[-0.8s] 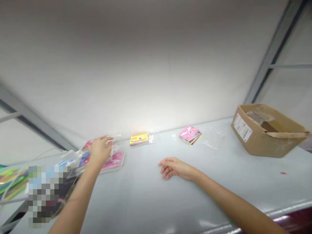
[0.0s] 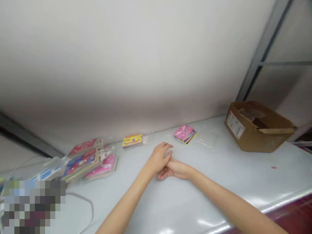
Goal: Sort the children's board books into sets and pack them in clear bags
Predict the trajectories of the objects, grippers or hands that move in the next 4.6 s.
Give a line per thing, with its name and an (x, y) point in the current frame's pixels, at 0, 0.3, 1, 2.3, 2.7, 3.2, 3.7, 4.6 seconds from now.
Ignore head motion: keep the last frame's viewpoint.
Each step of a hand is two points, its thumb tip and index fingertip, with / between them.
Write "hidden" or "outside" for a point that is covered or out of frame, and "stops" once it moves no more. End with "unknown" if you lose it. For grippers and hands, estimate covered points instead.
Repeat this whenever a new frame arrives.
clear plastic bag: (206, 138) (206, 138) (181, 128) (143, 157) (142, 158) (141, 159) (143, 159) (148, 159)
left hand: (171, 152)/(174, 148) (195, 149)/(198, 136) (183, 128)/(186, 129) (129, 158)/(129, 162) (125, 159)/(125, 163) (125, 159)/(126, 161) (127, 159)/(126, 159) (130, 159)/(134, 153)

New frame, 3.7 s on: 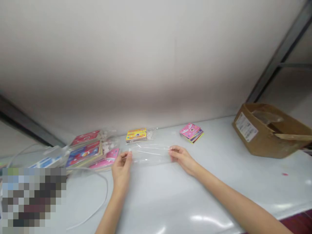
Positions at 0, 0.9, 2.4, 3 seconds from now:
clear plastic bag: (151, 155) (156, 155) (160, 158) (163, 166)
left hand: (133, 153)/(131, 153) (136, 153)/(139, 148) (155, 169)/(149, 151) (156, 178)/(152, 156)
right hand: (168, 152)/(169, 152) (174, 153)/(169, 152) (173, 148)/(172, 153) (172, 152)/(173, 157)

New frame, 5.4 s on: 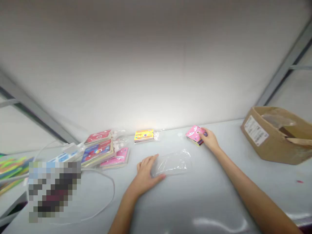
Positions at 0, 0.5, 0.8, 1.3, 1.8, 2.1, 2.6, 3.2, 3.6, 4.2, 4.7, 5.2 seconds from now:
clear plastic bag: (172, 164) (172, 164) (171, 164) (171, 163) (171, 164) (171, 163) (170, 163) (170, 163) (170, 163) (170, 163) (168, 159) (167, 160)
pink board book: (195, 133) (192, 140) (189, 145) (188, 148) (188, 148) (189, 148) (189, 149) (189, 146) (189, 145) (191, 145) (193, 135) (181, 145)
stack of colorful board books: (197, 138) (195, 145) (192, 150) (192, 153) stops
left hand: (164, 175)/(159, 156) (164, 175)/(159, 156) (164, 176)/(158, 156) (163, 175)/(158, 156) (163, 175)/(159, 156) (163, 175)/(158, 156) (163, 175)/(159, 156) (163, 175)/(158, 156) (163, 174)/(158, 155) (163, 173)/(158, 155) (162, 171)/(157, 152) (162, 169)/(156, 151)

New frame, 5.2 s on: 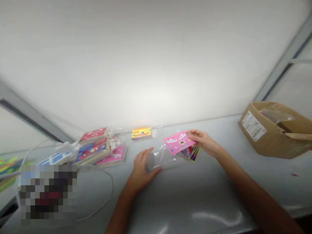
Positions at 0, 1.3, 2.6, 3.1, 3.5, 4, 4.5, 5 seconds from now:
clear plastic bag: (164, 157) (164, 159) (165, 159) (164, 162) (164, 161) (162, 155) (161, 156) (158, 156)
pink board book: (179, 142) (175, 147) (176, 144) (169, 151) (170, 150) (187, 140) (191, 148) (182, 148)
left hand: (159, 167)/(154, 149) (160, 167)/(156, 150) (160, 166)/(160, 153) (160, 166)/(160, 154) (160, 166)/(159, 151) (157, 162)/(152, 147) (158, 163)/(152, 147) (151, 155)/(141, 144)
right hand: (189, 137)/(186, 134) (184, 143)/(180, 140) (186, 141)/(184, 141) (179, 149)/(177, 147) (180, 148)/(178, 145) (197, 136)/(191, 134) (197, 142)/(197, 146) (192, 146)/(193, 148)

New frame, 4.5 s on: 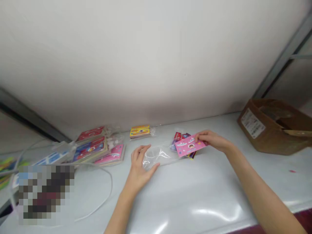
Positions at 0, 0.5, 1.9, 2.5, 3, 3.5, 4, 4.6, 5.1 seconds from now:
clear plastic bag: (160, 155) (157, 154) (161, 163) (160, 159) (160, 161) (156, 157) stops
pink board book: (190, 146) (181, 146) (167, 159) (165, 154) (163, 159) (158, 155) stops
left hand: (157, 162)/(151, 146) (149, 153)/(140, 143) (156, 159)/(160, 157) (152, 155)/(156, 154) (151, 156)/(156, 155) (145, 154)/(149, 152) stops
right hand: (196, 140)/(196, 144) (191, 144)/(192, 146) (176, 152)/(172, 146) (176, 145)/(174, 143) (177, 147)/(174, 148) (185, 138)/(181, 137) (187, 139)/(184, 136) (185, 139)/(185, 136) (185, 139)/(186, 137)

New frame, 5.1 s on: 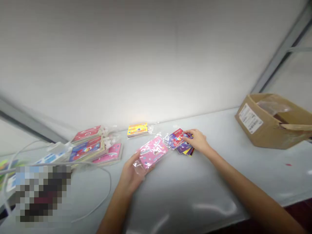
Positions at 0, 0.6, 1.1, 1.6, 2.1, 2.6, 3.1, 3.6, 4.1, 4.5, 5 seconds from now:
pink board book: (154, 152) (153, 151) (153, 151) (152, 151) (152, 151) (151, 151) (152, 153) (144, 156) (145, 156) (147, 157) (146, 159)
red and blue board book: (175, 138) (175, 138) (176, 135) (180, 133) (184, 122) (177, 129) (171, 137) (158, 151) (161, 150) (161, 150) (158, 152)
right hand: (183, 137)/(184, 134) (184, 135)/(184, 133) (186, 131)/(186, 133) (188, 127)/(190, 128) (195, 122)/(196, 121) (187, 128)/(189, 123) (183, 133)/(181, 129) (173, 144)/(171, 149) (174, 143)/(170, 148) stops

